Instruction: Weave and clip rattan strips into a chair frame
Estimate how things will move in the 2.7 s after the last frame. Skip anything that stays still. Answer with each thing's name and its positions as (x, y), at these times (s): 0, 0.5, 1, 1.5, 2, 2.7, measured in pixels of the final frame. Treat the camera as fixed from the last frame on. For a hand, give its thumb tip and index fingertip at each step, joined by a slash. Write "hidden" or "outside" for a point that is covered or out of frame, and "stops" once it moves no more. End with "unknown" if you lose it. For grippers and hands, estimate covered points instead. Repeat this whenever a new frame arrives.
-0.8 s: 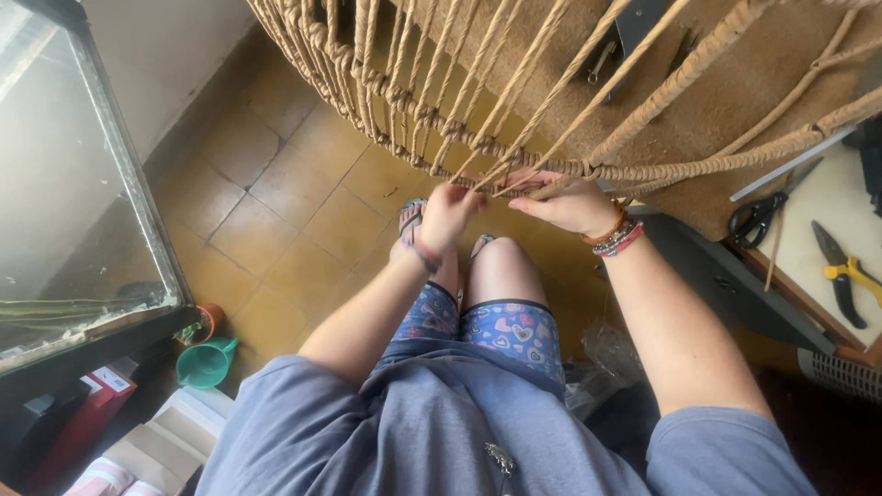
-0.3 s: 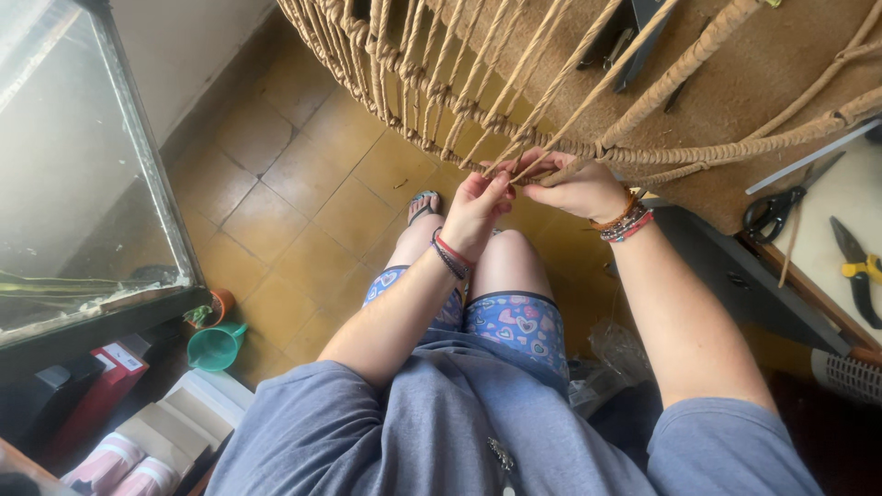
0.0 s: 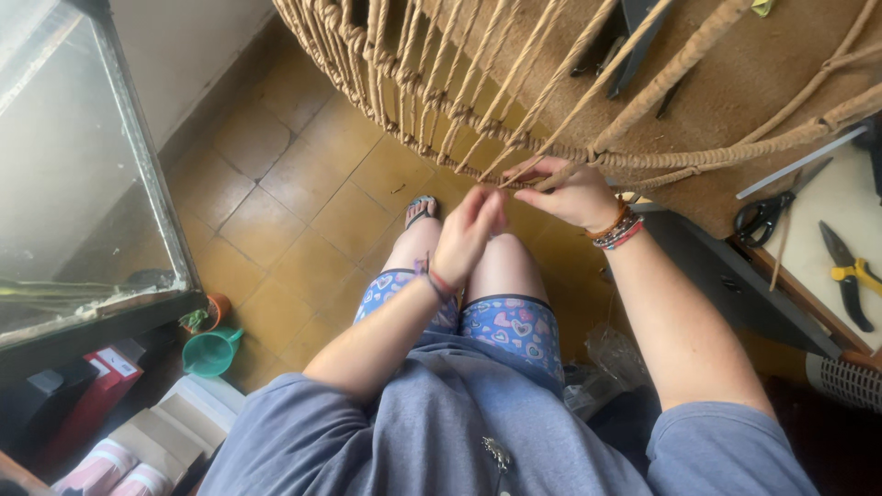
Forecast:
small yellow clip: (761, 7) (761, 7) (761, 7) outside (721, 214) (498, 191)
twisted rattan strip: (590, 92) (559, 71) (486, 53) (489, 62) (522, 51) (536, 89)
left hand: (499, 196)/(506, 206) (518, 188)/(513, 178) (514, 179)/(518, 170) (514, 171)/(515, 177) (513, 179)/(513, 179) (495, 179)/(498, 183)
right hand: (513, 193)/(511, 171) (512, 191)/(511, 171) (634, 200)/(623, 187) (744, 28)/outside (701, 216)/(729, 205) (481, 193)/(493, 179)

